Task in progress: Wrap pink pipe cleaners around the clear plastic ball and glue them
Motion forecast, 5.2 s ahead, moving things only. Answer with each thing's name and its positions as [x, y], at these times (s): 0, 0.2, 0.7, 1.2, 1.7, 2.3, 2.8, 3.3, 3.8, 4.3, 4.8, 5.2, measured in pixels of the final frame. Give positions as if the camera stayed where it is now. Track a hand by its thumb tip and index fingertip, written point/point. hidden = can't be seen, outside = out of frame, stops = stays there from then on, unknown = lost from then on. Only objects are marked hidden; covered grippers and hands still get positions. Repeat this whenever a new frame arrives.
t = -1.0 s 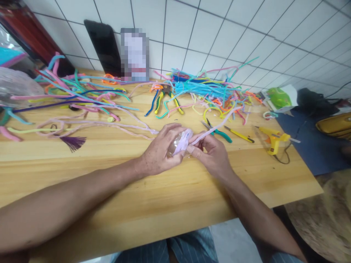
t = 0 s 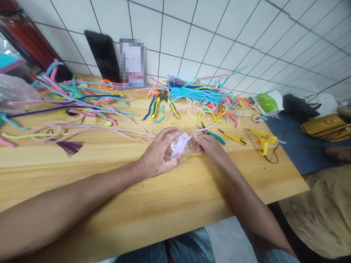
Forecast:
long pale pink pipe cleaner: [208, 128] [207, 125] [212, 128] [199, 116] [201, 121] [224, 126] [231, 128] [247, 131] [243, 119] [199, 114] [248, 106] [254, 111]
right hand: [190, 133]/[194, 147] [188, 130]/[192, 140] [196, 137]/[199, 141] [198, 137]/[203, 137] [198, 136]/[199, 126] [197, 135]/[198, 135] [193, 136]/[195, 134] [194, 136]/[197, 138] [194, 138]/[200, 142] [198, 136]/[198, 134] [194, 136]/[196, 134] [190, 136]/[197, 136]

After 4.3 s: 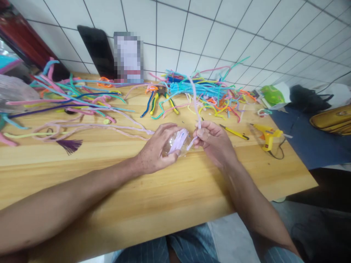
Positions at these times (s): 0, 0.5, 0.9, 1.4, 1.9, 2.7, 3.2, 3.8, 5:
long pale pink pipe cleaner: [196, 108] [249, 96] [257, 102] [255, 82] [251, 78] [201, 113] [239, 131] [199, 108] [200, 109]
right hand: [196, 131]/[197, 129] [192, 131]/[195, 130] [188, 131]/[196, 131] [189, 130]/[194, 130] [189, 130]/[192, 130] [182, 143]/[187, 132] [182, 140]/[183, 142] [184, 140]/[188, 145] [181, 141]/[185, 137]

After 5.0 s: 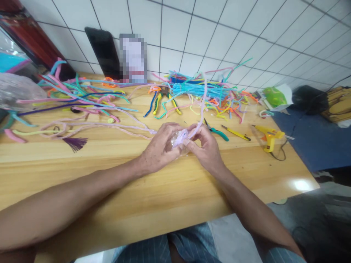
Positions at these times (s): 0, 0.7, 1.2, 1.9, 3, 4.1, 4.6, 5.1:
long pale pink pipe cleaner: [203, 110] [207, 115] [207, 111] [212, 123] [216, 123] [204, 116] stops
yellow hot glue gun: [271, 135] [271, 135] [271, 135] [271, 135] [271, 135] [271, 135] [271, 135] [272, 126]
left hand: [181, 146]/[186, 132] [178, 142]/[185, 131] [180, 147]/[185, 131] [180, 145]/[185, 130] [180, 145]/[184, 130] [180, 151]/[182, 129] [181, 153]/[182, 128] [179, 151]/[180, 127]
right hand: [184, 140]/[188, 137] [183, 140]/[186, 136] [183, 140]/[186, 138] [186, 140]/[189, 139] [185, 141]/[185, 142] [225, 134]/[227, 130] [232, 136]/[235, 138] unknown

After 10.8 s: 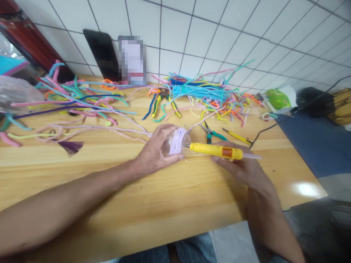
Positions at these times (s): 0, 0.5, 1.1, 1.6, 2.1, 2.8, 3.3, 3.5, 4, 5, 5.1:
long pale pink pipe cleaner: [203, 119] [203, 119] [203, 119] [203, 119] [203, 119] [209, 117] [280, 99] [226, 119] [226, 83] [245, 133] [236, 137]
yellow hot glue gun: [216, 151] [214, 152] [244, 139] [273, 141] [276, 146] stops
left hand: [182, 156]/[181, 129] [182, 156]/[181, 129] [181, 154]/[180, 129] [182, 156]/[183, 133] [181, 156]/[181, 133] [181, 158]/[183, 135] stops
right hand: [212, 157]/[210, 151] [210, 157]/[209, 152] [231, 145]/[231, 141] [264, 146]/[267, 147] [210, 136]/[210, 142] [203, 118]/[203, 123] [227, 114]/[223, 116] [218, 118]/[217, 120] [197, 128]/[196, 125] [184, 143]/[187, 146] [185, 142]/[188, 146]

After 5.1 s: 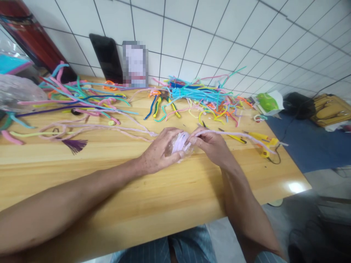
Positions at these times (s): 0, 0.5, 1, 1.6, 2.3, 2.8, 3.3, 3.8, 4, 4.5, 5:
long pale pink pipe cleaner: [231, 134] [239, 128] [236, 127] [231, 122] [229, 123] [221, 126] [229, 132] [226, 130] [231, 123] [226, 125] [219, 125]
right hand: [186, 138]/[189, 143] [186, 135]/[190, 142] [185, 136]/[188, 142] [182, 138]/[186, 140] [181, 139]/[187, 139] [181, 143]/[187, 141] [183, 142]/[187, 140] [183, 142]/[186, 140] [183, 143]/[186, 140] [182, 143]/[185, 141] [186, 140]/[188, 139]

